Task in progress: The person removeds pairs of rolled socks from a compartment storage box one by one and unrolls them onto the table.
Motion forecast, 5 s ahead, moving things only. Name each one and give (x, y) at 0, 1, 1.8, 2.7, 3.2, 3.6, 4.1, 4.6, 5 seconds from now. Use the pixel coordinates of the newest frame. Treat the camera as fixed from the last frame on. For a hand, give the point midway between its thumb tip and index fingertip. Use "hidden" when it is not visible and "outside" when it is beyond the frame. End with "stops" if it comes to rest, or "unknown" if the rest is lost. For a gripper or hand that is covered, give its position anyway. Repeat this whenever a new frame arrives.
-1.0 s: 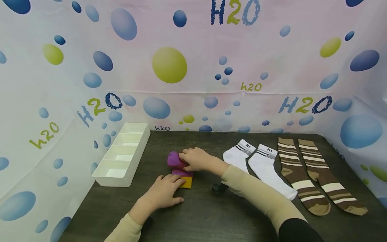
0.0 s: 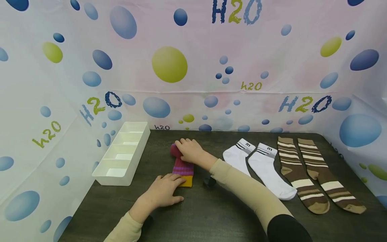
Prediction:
left hand: (184, 190) (184, 191) (187, 197) (189, 202) (189, 202) (189, 201) (189, 201) (190, 201) (180, 192)
right hand: (178, 151) (185, 148) (192, 140) (197, 136) (195, 139) (198, 135) (205, 131) (196, 143) (196, 143)

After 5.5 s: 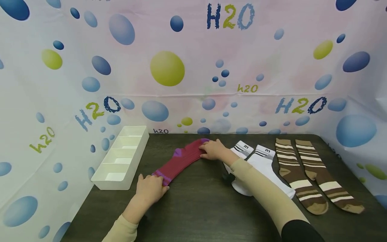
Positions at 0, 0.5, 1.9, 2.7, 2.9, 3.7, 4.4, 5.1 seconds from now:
maroon sock with yellow cuff and purple toe: (180, 161) (183, 160) (194, 168) (206, 171) (205, 171) (206, 170) stops
maroon sock with yellow cuff and purple toe: (180, 161) (183, 160) (194, 168) (206, 171) (206, 171) (206, 170) hidden hidden
left hand: (164, 187) (161, 175) (180, 150) (201, 149) (204, 149) (208, 150) (201, 138) (204, 137)
right hand: (199, 153) (202, 162) (208, 203) (207, 214) (205, 213) (197, 212) (201, 199) (201, 195)

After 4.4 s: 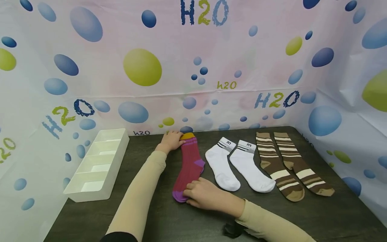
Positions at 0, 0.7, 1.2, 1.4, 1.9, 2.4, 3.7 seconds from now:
maroon sock with yellow cuff and purple toe: (190, 167) (190, 167) (190, 166) (190, 166) (190, 164) (189, 161) (162, 167)
left hand: (184, 138) (186, 136) (185, 138) (185, 140) (185, 140) (184, 136) (159, 145)
right hand: (186, 200) (186, 196) (186, 196) (186, 196) (185, 195) (183, 195) (153, 205)

